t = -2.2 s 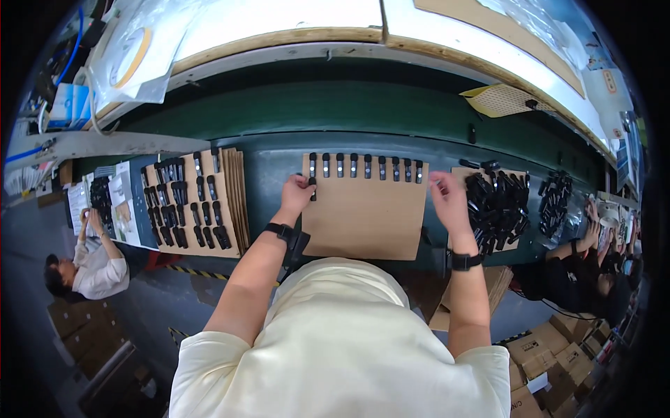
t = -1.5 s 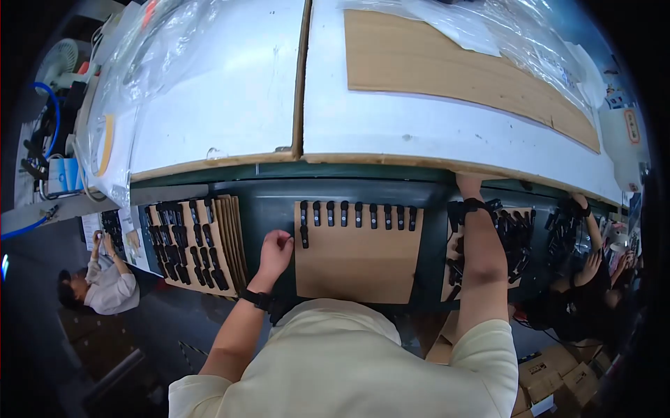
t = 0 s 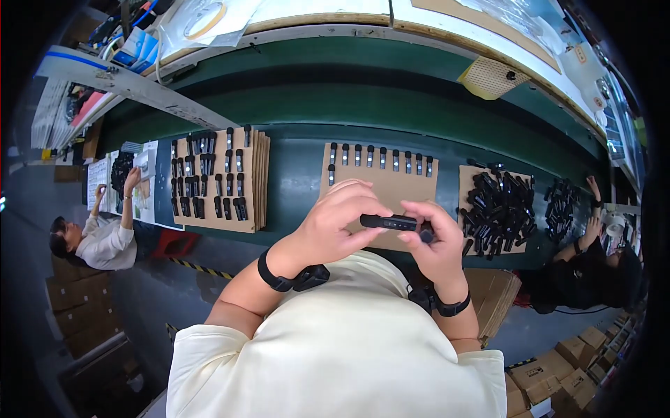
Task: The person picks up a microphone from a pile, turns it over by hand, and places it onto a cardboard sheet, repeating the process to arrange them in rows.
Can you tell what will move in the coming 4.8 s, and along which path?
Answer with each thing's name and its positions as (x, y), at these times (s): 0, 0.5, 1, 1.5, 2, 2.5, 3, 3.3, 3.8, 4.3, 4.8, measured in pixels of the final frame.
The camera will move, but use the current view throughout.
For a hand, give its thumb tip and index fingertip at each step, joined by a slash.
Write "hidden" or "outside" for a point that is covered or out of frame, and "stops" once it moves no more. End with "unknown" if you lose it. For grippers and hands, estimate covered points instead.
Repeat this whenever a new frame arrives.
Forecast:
small black microphone: (388, 222) (368, 205) (340, 185) (345, 181) (344, 178) stops
small black microphone: (426, 232) (414, 235) (417, 214) (412, 195) (394, 191) (364, 195) (368, 211) (370, 215) (370, 214) (360, 196) (358, 176)
left hand: (381, 231)/(386, 210) (359, 212)/(358, 193) (342, 184)/(340, 177) (343, 178)/(342, 170) (355, 176)/(351, 170) (361, 208)/(368, 193) (362, 225)/(368, 205) (364, 225)/(369, 206) (365, 224)/(367, 204) (353, 211)/(352, 196) (330, 196)/(328, 186)
right hand: (395, 233)/(402, 213) (394, 233)/(402, 217) (414, 224)/(420, 214) (411, 213)/(416, 203) (404, 212)/(410, 200) (383, 217)/(385, 197) (380, 227)/(382, 210) (380, 226)/(383, 208) (382, 224)/(385, 209) (371, 211)/(368, 194) (364, 195)/(361, 183)

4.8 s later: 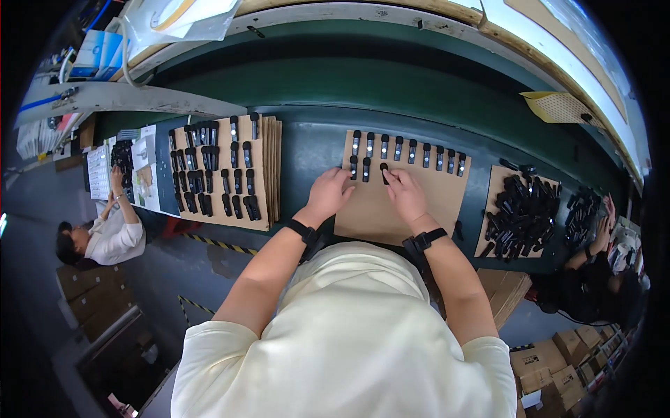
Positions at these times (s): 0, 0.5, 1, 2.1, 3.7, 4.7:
small black microphone: (459, 230) (459, 230) (459, 230) (412, 253) (395, 191) (397, 173)
left hand: (351, 189)/(349, 177) (351, 186)/(348, 172) (349, 184)/(342, 169) (397, 256)/(409, 239) (349, 195)/(348, 184) (348, 187)/(346, 182)
right hand: (389, 189)/(386, 176) (382, 194)/(382, 179) (424, 206)/(430, 194) (416, 256)/(425, 244) (392, 194)/(399, 190) (477, 161)/(480, 158)

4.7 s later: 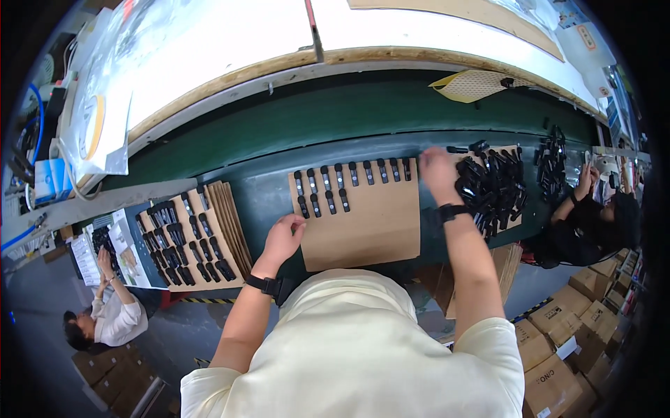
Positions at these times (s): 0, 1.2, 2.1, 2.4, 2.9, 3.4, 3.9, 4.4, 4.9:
small black microphone: hidden (349, 291) (345, 341) (348, 339) (342, 296) (359, 202) stops
small black microphone: hidden (444, 171) (444, 171) (444, 171) (444, 171) (444, 171) (444, 171) (398, 126) (358, 95)
left hand: (302, 227)/(300, 222) (348, 274)/(346, 257) (342, 298)/(341, 292) (346, 294)/(344, 291) (331, 267)/(342, 262) (304, 241)/(302, 231) (308, 238)/(307, 230) (309, 223)/(308, 217) (307, 218)/(306, 211)
right hand: (421, 156)/(423, 152) (359, 267)/(357, 255) (356, 296)/(361, 275) (360, 284)/(360, 270) (361, 260)/(357, 252) (359, 202)/(367, 201) (360, 194)/(369, 192) (399, 112)/(404, 110) (380, 126)/(382, 118)

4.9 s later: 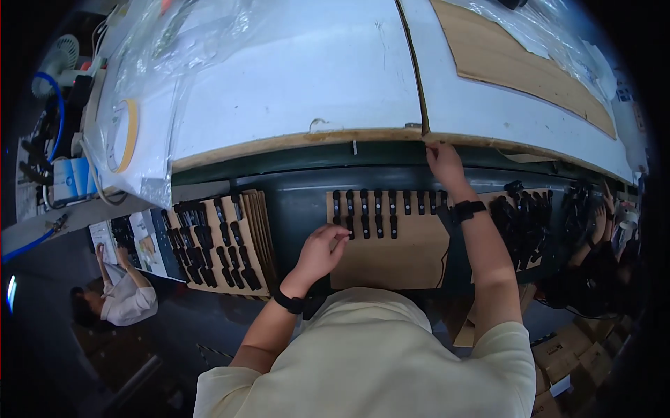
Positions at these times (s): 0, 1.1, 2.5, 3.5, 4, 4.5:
small black microphone: (432, 149) outside outside (409, 228) stops
small black microphone: hidden hidden hidden (499, 159) (499, 159) (476, 178)
small black microphone: hidden hidden hidden (517, 168) (517, 168) (506, 184)
left hand: (344, 241)/(345, 234) (367, 262)/(368, 243) (371, 325)/(370, 321) (345, 272)/(344, 261) (352, 259)/(351, 249) (351, 249)/(351, 239)
right hand: (427, 155)/(430, 147) (389, 253)/(389, 239) (392, 324)/(393, 320) (405, 223)/(413, 222) (455, 189)/(461, 185) (499, 162)/(503, 157)

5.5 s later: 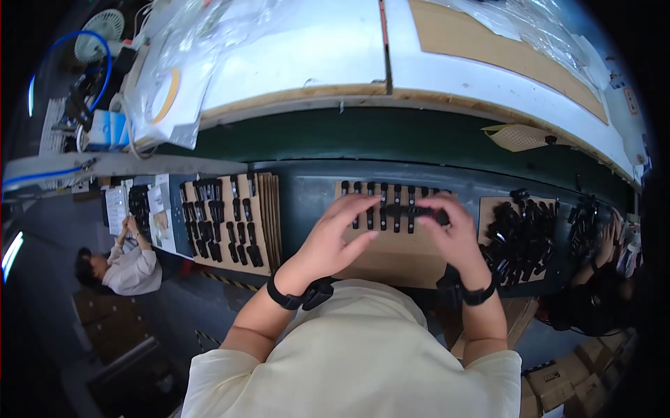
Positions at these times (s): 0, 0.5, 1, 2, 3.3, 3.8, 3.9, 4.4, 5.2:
small black microphone: (406, 211) (375, 303) (362, 332) (352, 346) (424, 221) (416, 224) stops
small black microphone: (441, 217) (405, 338) (393, 368) (407, 396) (430, 228) (434, 228) (429, 232) (377, 322) (371, 331)
left hand: (373, 233)/(374, 202) (370, 297)/(373, 284) (360, 322)/(360, 309) (355, 319)/(351, 314) (346, 251)/(348, 237) (348, 252)/(349, 238) (350, 253)/(350, 239) (371, 305)/(378, 286) (371, 302)/(378, 296)
right hand: (420, 217)/(423, 200) (387, 302)/(394, 287) (381, 324)/(388, 309) (387, 368)/(392, 361) (423, 223)/(431, 221) (427, 222)/(433, 223) (424, 225)/(429, 223) (394, 302)/(395, 287) (393, 305)/(389, 289)

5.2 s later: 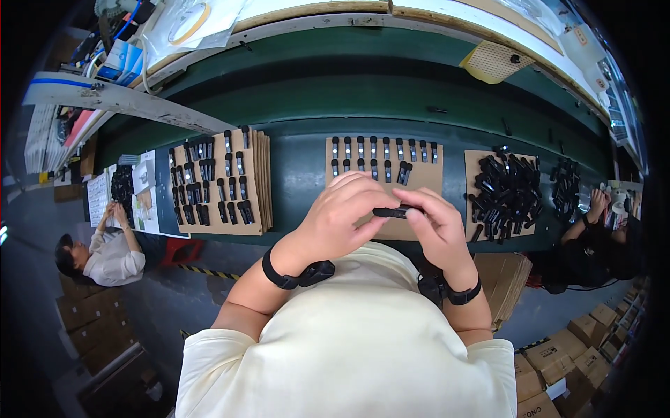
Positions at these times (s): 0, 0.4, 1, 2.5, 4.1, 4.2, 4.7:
small black microphone: (398, 212) (416, 201) (420, 178) (419, 170) stops
small black microphone: (438, 110) (438, 110) (438, 110) (380, 59) (383, 202) (381, 192) (437, 170)
left hand: (382, 218)/(391, 202) (384, 210)/(389, 195) (391, 203)/(395, 198) (339, 190)/(340, 181) (370, 211)/(373, 193) (370, 205)/(375, 187) (348, 190)/(349, 181)
right hand: (405, 216)/(400, 198) (416, 207)/(414, 203) (417, 185)/(422, 183) (389, 116)/(390, 108) (401, 212)/(401, 192) (402, 207)/(401, 188) (429, 193)/(434, 193)

